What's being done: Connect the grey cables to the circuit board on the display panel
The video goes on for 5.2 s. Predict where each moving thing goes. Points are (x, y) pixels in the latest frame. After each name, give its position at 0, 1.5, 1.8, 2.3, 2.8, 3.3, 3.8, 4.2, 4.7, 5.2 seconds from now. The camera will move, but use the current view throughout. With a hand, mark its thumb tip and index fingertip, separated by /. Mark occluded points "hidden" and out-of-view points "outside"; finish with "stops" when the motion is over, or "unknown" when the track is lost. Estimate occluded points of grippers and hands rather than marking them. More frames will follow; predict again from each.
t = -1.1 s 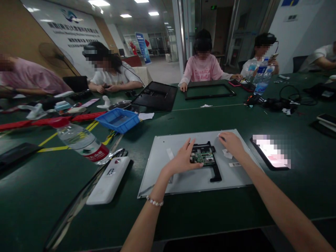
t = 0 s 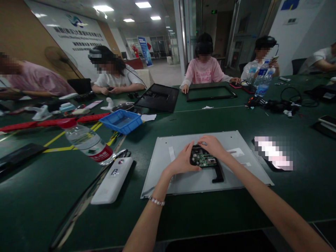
smartphone with lit screen: (273, 154) (273, 154) (273, 154) (273, 154) (273, 154) (273, 154) (268, 149) (270, 142) (270, 135) (267, 149)
short white tape strip: hidden (228, 154) (226, 156) (219, 159) (218, 158) (217, 158) (219, 160) stops
left hand: (200, 170)/(194, 140) (211, 168)/(216, 158) (211, 168)/(216, 158) (214, 169)/(218, 156) (215, 167)/(219, 161) stops
right hand: (199, 144)/(197, 145) (232, 158)/(229, 158) (228, 155)/(227, 155) (221, 157)/(218, 157) (220, 159)/(216, 155) (220, 159)/(216, 156) (258, 146)/(271, 134) (261, 143)/(275, 128) (262, 138)/(276, 123) (258, 146)/(271, 136)

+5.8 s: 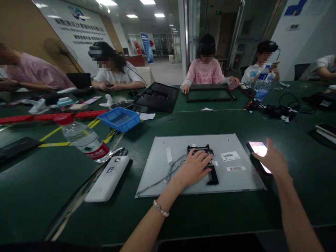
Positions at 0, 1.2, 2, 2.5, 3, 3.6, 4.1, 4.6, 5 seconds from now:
long white tape strip: (169, 155) (174, 159) (172, 164) (175, 167) stops
short white tape strip: (215, 163) (215, 163) (215, 163) (215, 163) (216, 164) (216, 164) (224, 157) stops
left hand: (210, 169)/(214, 157) (166, 152)/(168, 153) (175, 174)/(178, 167) (178, 172)/(175, 161) (180, 172)/(175, 163) (174, 167)/(174, 162) (180, 163)/(182, 154) (195, 150)/(195, 151) (194, 143)/(195, 144)
right hand: (254, 152)/(269, 140) (236, 150)/(234, 138) (185, 186)/(179, 181) (188, 201)/(180, 185) (221, 168)/(216, 164) (220, 169)/(214, 164) (231, 165)/(225, 160) (229, 165)/(224, 156) (227, 165)/(224, 153)

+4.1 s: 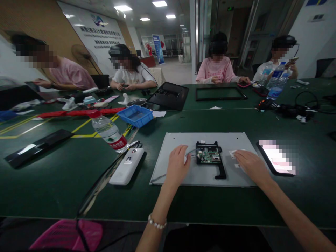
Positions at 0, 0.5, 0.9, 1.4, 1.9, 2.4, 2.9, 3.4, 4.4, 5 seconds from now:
long white tape strip: (184, 157) (184, 157) (184, 157) (184, 157) (184, 157) (184, 157) (181, 154) (179, 150) stops
small white tape piece: (203, 141) (204, 142) (203, 141) (202, 139) (202, 139) (202, 139) (202, 139) (202, 139) (204, 139) (222, 140)
left hand: (190, 155)/(191, 147) (203, 145)/(203, 146) (202, 138)/(203, 140) (190, 143)/(186, 137) (182, 148)/(179, 141) (181, 147)/(178, 141) (188, 166)/(189, 163) (180, 159)/(180, 162) (203, 161)/(200, 139) (203, 162)/(199, 138)
right hand: (239, 161)/(232, 156) (236, 160)/(232, 151) (234, 160)/(232, 149) (234, 160)/(232, 148) (234, 161)/(233, 148) (235, 160)/(233, 149) (235, 160)/(231, 158) (236, 159)/(232, 155) (207, 139)/(205, 139) (224, 142)/(221, 141)

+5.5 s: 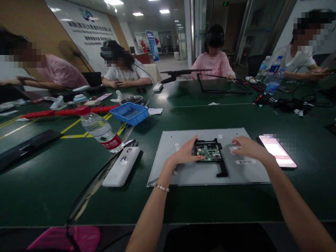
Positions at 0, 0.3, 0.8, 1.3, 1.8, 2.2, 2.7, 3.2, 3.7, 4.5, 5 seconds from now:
small white tape piece: (220, 137) (220, 137) (220, 137) (220, 137) (222, 135) (223, 138) (221, 136) (212, 140) stops
short white tape strip: (232, 149) (233, 149) (230, 143) hidden hidden hidden hidden hidden hidden hidden (233, 148)
right hand: (234, 151)/(232, 144) (236, 149)/(235, 149) (227, 144)/(224, 137) (223, 140)/(220, 137) (224, 136)/(220, 136) (224, 141)/(221, 138) (224, 137)/(221, 138) (214, 141)/(211, 142) (214, 141)/(210, 141) (213, 140)/(210, 141) (229, 143)/(225, 136)

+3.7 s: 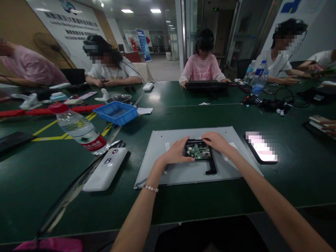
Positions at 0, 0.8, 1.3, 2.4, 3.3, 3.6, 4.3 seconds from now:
short white tape strip: hidden hidden (221, 147) (222, 148) (212, 152) (212, 151) (214, 153)
left hand: (193, 161)/(190, 136) (192, 159)/(189, 137) (193, 159)/(190, 136) (192, 144)/(190, 133) (211, 158)/(213, 154) (211, 159)/(214, 153) (169, 149)/(169, 142)
right hand: (203, 140)/(200, 141) (203, 140)/(200, 140) (218, 141)/(215, 135) (225, 150)/(222, 149) (214, 151)/(213, 150) (215, 151)/(211, 150) (220, 148)/(216, 147)

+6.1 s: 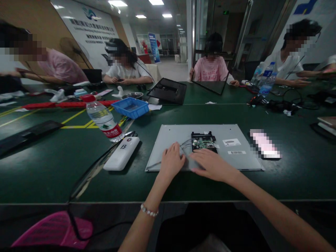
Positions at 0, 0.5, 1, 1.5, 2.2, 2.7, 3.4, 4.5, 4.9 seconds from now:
long white tape strip: (179, 149) (182, 154) (176, 143) (173, 140) stops
small white tape piece: (206, 132) (206, 132) (206, 132) (206, 132) (219, 130) (220, 134) (220, 133) (219, 131) (210, 127)
short white tape strip: (217, 146) (217, 145) (220, 143) (222, 143) (225, 142) stops
left hand: (182, 154)/(181, 145) (184, 156)/(185, 148) (175, 148)/(177, 149) (172, 148)/(175, 149) (173, 148)/(175, 149) (176, 146)/(176, 143) (201, 141)/(199, 129) (203, 150)/(202, 133) (204, 150)/(202, 134)
right hand: (194, 169)/(189, 156) (220, 144)/(218, 143) (222, 143)/(220, 140) (218, 135)/(216, 130) (220, 130)/(217, 130) (224, 134)/(221, 132) (220, 137)/(218, 134) (220, 133)/(217, 133) (212, 129)/(209, 129)

